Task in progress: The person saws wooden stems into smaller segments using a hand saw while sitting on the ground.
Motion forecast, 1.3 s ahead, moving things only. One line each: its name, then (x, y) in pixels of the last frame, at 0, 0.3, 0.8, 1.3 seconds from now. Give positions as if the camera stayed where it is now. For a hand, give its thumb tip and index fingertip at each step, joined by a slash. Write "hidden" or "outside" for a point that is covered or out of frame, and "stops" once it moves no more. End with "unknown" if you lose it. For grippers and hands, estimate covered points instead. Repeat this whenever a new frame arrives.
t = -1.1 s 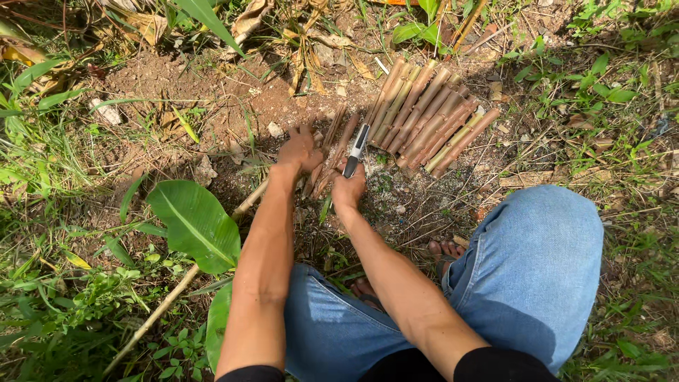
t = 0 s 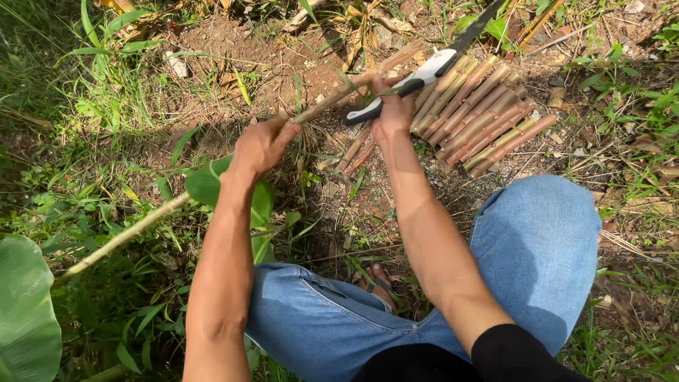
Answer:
long wooden stem: (217, 172) (198, 150) (242, 189) (259, 235)
hand saw with black and white handle: (437, 65) (455, 85) (396, 196) (420, 145)
left hand: (298, 125)/(291, 136) (297, 69)/(285, 80) (371, 63)/(361, 80) (317, 165)/(318, 174)
right hand: (375, 85)/(388, 86) (401, 120)/(427, 115) (384, 233)/(390, 234) (405, 196)/(414, 189)

